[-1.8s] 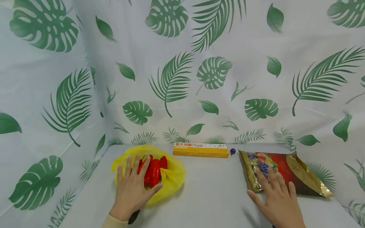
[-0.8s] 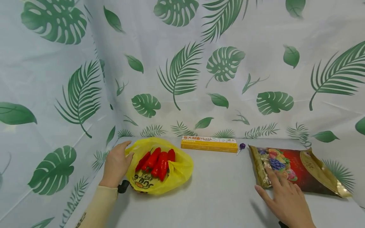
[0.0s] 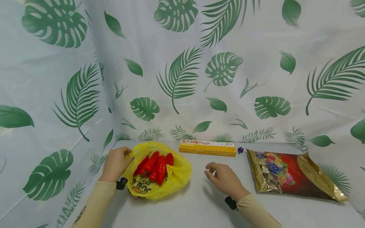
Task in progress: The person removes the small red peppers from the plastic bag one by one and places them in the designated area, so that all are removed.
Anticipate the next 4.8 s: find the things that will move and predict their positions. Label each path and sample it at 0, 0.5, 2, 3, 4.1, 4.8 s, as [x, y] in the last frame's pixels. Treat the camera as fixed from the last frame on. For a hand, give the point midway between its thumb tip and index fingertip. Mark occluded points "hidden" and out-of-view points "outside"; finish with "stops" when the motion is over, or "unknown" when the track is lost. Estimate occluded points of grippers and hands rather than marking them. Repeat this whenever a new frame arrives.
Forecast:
yellow plastic bag: [171, 179] [165, 179] [156, 176] [161, 179] [167, 177] [167, 177]
small red pepper: [161, 170] [161, 170] [156, 162] [179, 162] [234, 181] [242, 182]
left hand: [139, 154] [141, 155] [142, 155] [148, 156] [153, 158] [154, 158]
right hand: [211, 170] [181, 164] [162, 169] [183, 154] [236, 176] [245, 178]

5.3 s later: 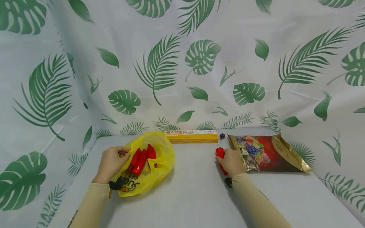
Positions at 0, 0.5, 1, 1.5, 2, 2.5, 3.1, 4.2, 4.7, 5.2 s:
small red pepper: [151, 152] [151, 152] [151, 152] [151, 152] [151, 152] [148, 152] [148, 151] [148, 148] [152, 139] [160, 131]
right hand: [225, 157] [225, 157] [216, 148] [181, 143] [158, 149] [154, 159] [155, 157] [155, 147] [160, 138] [169, 130]

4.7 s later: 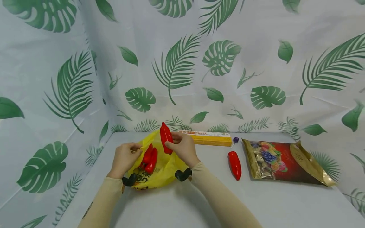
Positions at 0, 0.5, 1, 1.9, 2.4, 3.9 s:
small red pepper: [167, 138] [175, 131] [192, 125] [185, 122] [193, 124] [220, 160]
right hand: [174, 138] [183, 130] [200, 124] [194, 122] [202, 124] [226, 163]

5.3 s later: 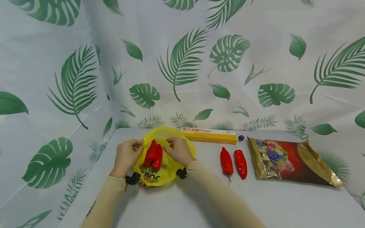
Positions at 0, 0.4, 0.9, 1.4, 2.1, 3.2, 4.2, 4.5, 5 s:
small red pepper: [151, 151] [151, 152] [149, 154] [150, 153] [168, 144] [210, 152] [215, 157] [215, 157] [216, 160]
right hand: [171, 143] [159, 148] [156, 150] [159, 146] [173, 141] [215, 150] [220, 161] [219, 154] [191, 144]

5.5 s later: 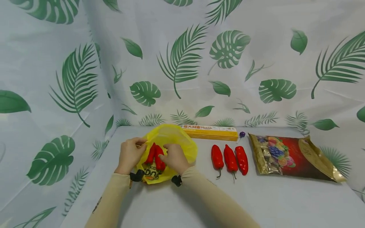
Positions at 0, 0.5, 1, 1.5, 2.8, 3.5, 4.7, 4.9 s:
small red pepper: [160, 158] [158, 155] [158, 154] [165, 146] [202, 146] [203, 153] stops
left hand: [154, 143] [152, 144] [152, 144] [151, 143] [143, 140] [135, 139] [146, 144] [147, 144]
right hand: [167, 151] [161, 162] [164, 160] [170, 150] [207, 149] [208, 155] [208, 156] [207, 150]

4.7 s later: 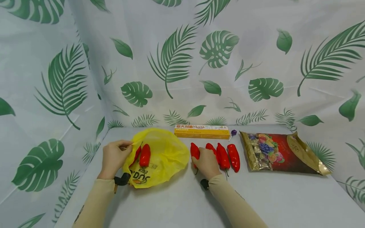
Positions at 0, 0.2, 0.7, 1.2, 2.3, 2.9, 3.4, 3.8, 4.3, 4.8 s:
small red pepper: [145, 156] [145, 156] [145, 156] [145, 156] [144, 156] [142, 152] [145, 152] [149, 147] [153, 146] [173, 145]
right hand: [200, 154] [200, 149] [183, 143] [169, 142] [150, 157] [148, 158] [152, 157] [154, 149] [160, 146] [180, 147]

